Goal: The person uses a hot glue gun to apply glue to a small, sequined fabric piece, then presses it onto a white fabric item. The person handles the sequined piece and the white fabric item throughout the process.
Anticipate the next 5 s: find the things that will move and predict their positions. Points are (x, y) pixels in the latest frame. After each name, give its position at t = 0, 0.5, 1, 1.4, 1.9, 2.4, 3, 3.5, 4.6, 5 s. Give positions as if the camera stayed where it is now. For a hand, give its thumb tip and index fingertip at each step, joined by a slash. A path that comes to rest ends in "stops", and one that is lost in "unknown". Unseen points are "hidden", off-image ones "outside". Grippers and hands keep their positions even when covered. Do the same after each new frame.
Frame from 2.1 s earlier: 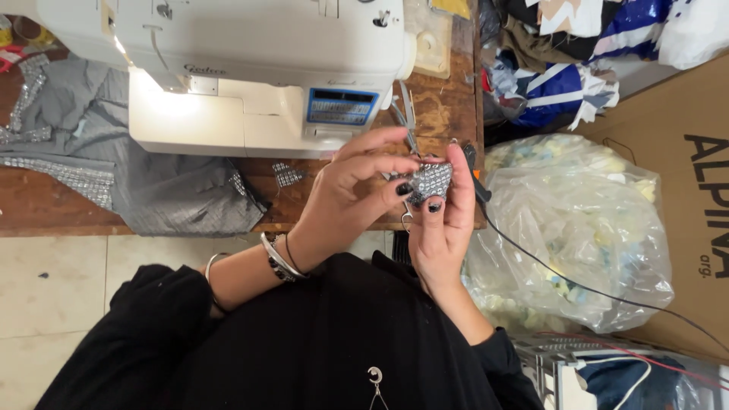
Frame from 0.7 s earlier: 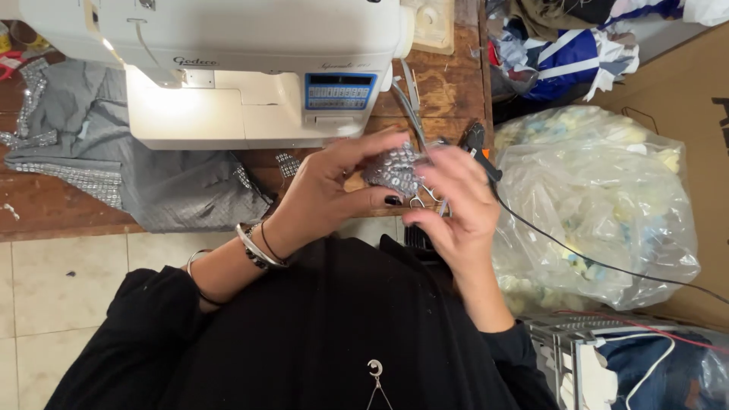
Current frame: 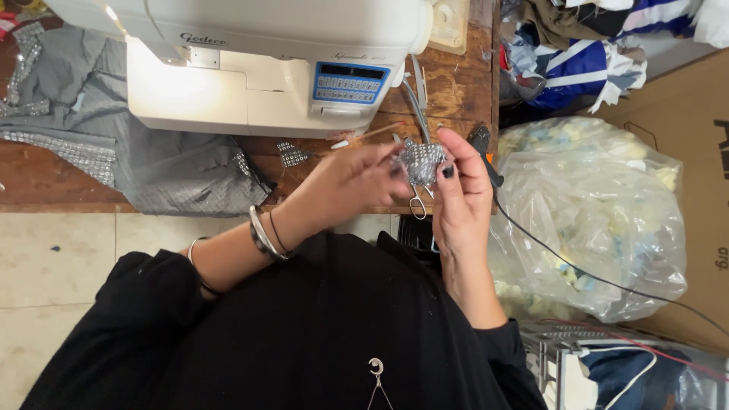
small silver sequined fabric pouch: (423, 163) (377, 175) (215, 191) (11, 118) (119, 152) (142, 159) (73, 128) (55, 107) (78, 111) (67, 106)
white crescent-shaped fabric item: hidden hidden outside outside outside (120, 142) (76, 169) (13, 163) (13, 152) (11, 151)
left hand: (403, 163)/(404, 165) (390, 202)/(362, 139) (207, 216)/(170, 161) (4, 135)/outside outside outside outside (57, 112)/(59, 80) (74, 126)/(68, 122) (69, 124)/(63, 117)
right hand: (443, 165)/(446, 134) (394, 163)/(386, 147) (248, 151)/(233, 156) outside (104, 166)/(137, 134) (134, 176)/(148, 135) (104, 141)/(59, 101) (43, 134)/(54, 93) (79, 124)/(67, 112) (87, 124)/(77, 94)

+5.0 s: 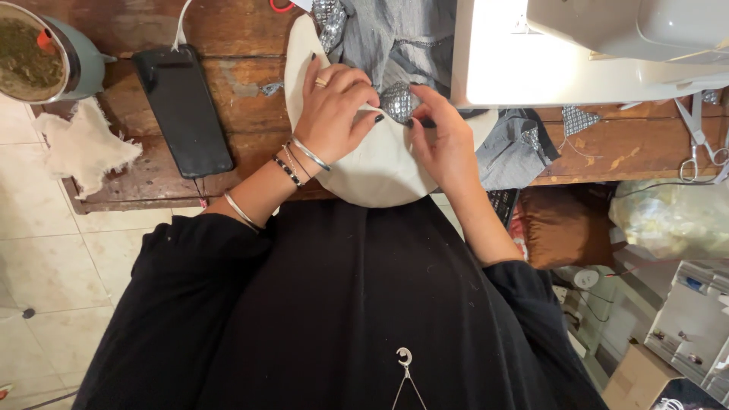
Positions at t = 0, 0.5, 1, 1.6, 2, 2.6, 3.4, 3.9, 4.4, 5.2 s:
small silver sequined fabric pouch: (399, 102) (396, 105) (396, 105) (391, 104) (394, 103) (393, 106) (409, 121) (400, 126) stops
white crescent-shaped fabric item: (367, 162) (357, 147) (347, 155) (346, 159) (352, 161) (377, 168) (371, 171) (367, 173) (365, 172) (364, 179)
left hand: (377, 114)/(372, 107) (387, 160)/(388, 145) (400, 172)/(397, 142) (403, 162)/(391, 132) (398, 125)/(370, 87) (369, 117)/(376, 76) (390, 116)/(410, 113) (388, 135)/(420, 103) (383, 143)/(425, 86) (392, 146)/(382, 119)
right hand: (418, 121)/(414, 90) (420, 105)/(410, 94) (396, 89)/(411, 74) (412, 84)/(405, 72) (426, 93)/(401, 68) (443, 144)/(445, 146) (416, 158)/(417, 135) (420, 150)/(424, 143) (417, 144)/(415, 127) (421, 142)/(425, 109)

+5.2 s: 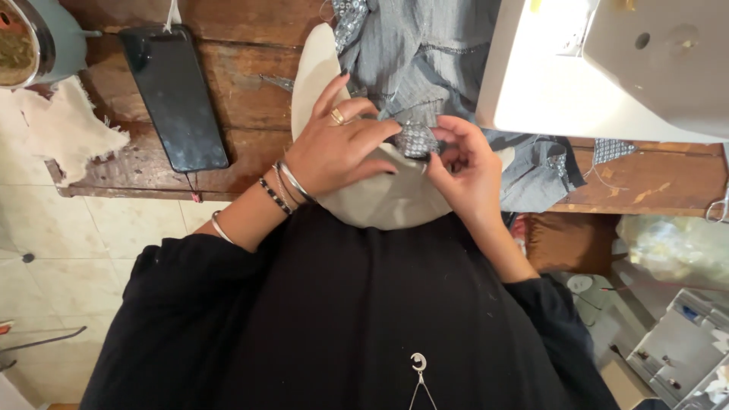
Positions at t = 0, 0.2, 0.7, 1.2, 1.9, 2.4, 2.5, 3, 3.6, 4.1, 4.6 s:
small silver sequined fabric pouch: (415, 139) (436, 133) (466, 199) (455, 217) (489, 239) (598, 265) (627, 261) (689, 254) (711, 244) (718, 234) (712, 287)
white crescent-shaped fabric item: (367, 188) (356, 168) stops
left hand: (401, 161)/(393, 129) (427, 171)/(421, 120) (459, 233)/(471, 178) (436, 223)/(450, 191) (493, 260)/(516, 233) (617, 286)/(631, 263) (645, 281)/(654, 262) (696, 270)/outside (687, 258)/outside (695, 248)/outside outside/(720, 263)
right hand: (433, 156)/(443, 121) (449, 158)/(475, 128) (474, 218)/(499, 199) (439, 233)/(471, 196) (509, 249)/(515, 200) (584, 256)/(591, 230) (606, 253)/(608, 237) outside/(688, 218) (714, 254)/outside (728, 254)/outside (703, 298)/(722, 283)

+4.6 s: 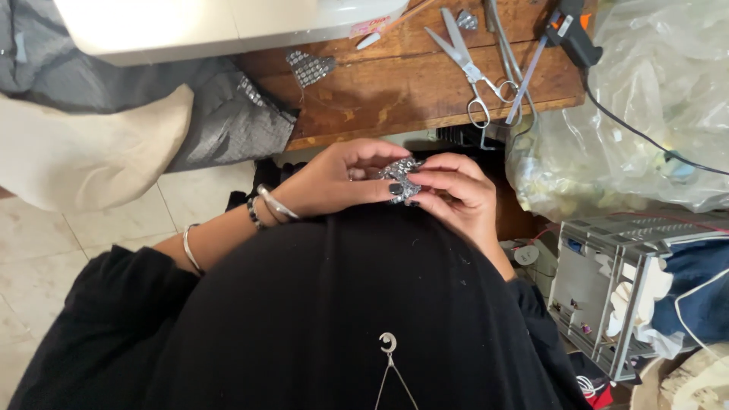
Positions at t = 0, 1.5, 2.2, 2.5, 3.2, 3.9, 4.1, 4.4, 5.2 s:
small silver sequined fabric pouch: (401, 180) (400, 166) (390, 144) (393, 160) (392, 167) (395, 159) (396, 165) (399, 161) (412, 153)
left hand: (400, 191)/(406, 153) (402, 186)/(409, 126) (396, 175)/(398, 107) (395, 182)/(399, 133) (397, 186)/(399, 135) (397, 187)/(398, 123) (403, 192)/(408, 133) (400, 190)/(406, 128) (418, 184)/(425, 123)
right hand: (408, 197)/(414, 173) (413, 185)/(432, 173) (422, 181)/(448, 165) (402, 167)/(409, 153) (447, 154)/(409, 200) (412, 182)/(427, 162) (418, 174)/(420, 167) (423, 182)/(439, 152) (422, 185)/(440, 153)

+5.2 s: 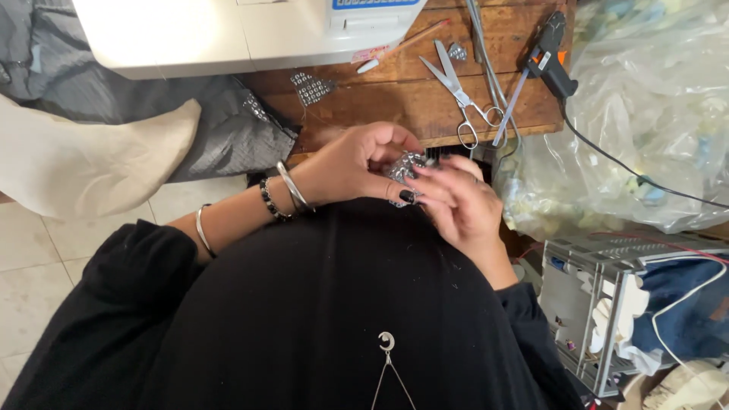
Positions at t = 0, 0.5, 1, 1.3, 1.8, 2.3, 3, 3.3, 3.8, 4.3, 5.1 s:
small silver sequined fabric pouch: (408, 171) (438, 155) (437, 162) (428, 153) (416, 161) (445, 144) (380, 174) (401, 145) (392, 137) (397, 139) (384, 132)
left hand: (413, 199)/(419, 145) (423, 199)/(431, 119) (422, 185)/(430, 126) (422, 195)/(426, 110) (401, 179)/(431, 92) (415, 171)/(435, 105) (353, 175)/(394, 91) (378, 188)/(393, 94) (388, 154)/(392, 104) (389, 150)/(398, 111) (370, 135)/(396, 117)
right hand: (416, 200)/(433, 172) (427, 176)/(498, 130) (426, 178)/(493, 130) (404, 174)/(482, 138) (421, 190)/(450, 148) (437, 164)/(471, 147) (384, 182)/(396, 146) (401, 159)/(421, 132) (405, 158)/(421, 134) (410, 158)/(422, 139) (435, 191)/(449, 147)

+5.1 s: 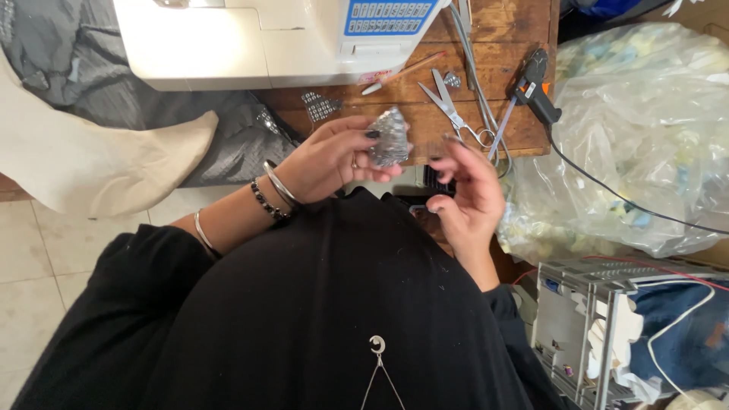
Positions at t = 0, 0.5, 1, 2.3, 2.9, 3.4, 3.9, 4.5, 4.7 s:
small silver sequined fabric pouch: (388, 139) (388, 145) (407, 161) (395, 142) (395, 139) (395, 139) (395, 139) (402, 152) (405, 152)
flat silver sequined fabric scrap: (319, 106) (319, 106) (319, 106) (319, 106) (319, 106) (319, 106) (347, 127) (385, 155) (389, 157)
left hand: (376, 140)/(399, 126) (367, 141)/(405, 131) (395, 176)/(404, 132) (331, 178)/(326, 151) (268, 161)/(263, 152) (258, 136)/(252, 123) (329, 108)/(327, 103) (386, 160)/(387, 132) (390, 154)/(391, 130)
right hand: (433, 192)/(446, 154) (462, 167)/(464, 148) (412, 178)/(428, 141) (406, 152)/(400, 127) (405, 155)/(409, 122) (471, 147)/(475, 130) (406, 156)/(411, 113) (397, 161)/(402, 137) (397, 163)/(404, 140)

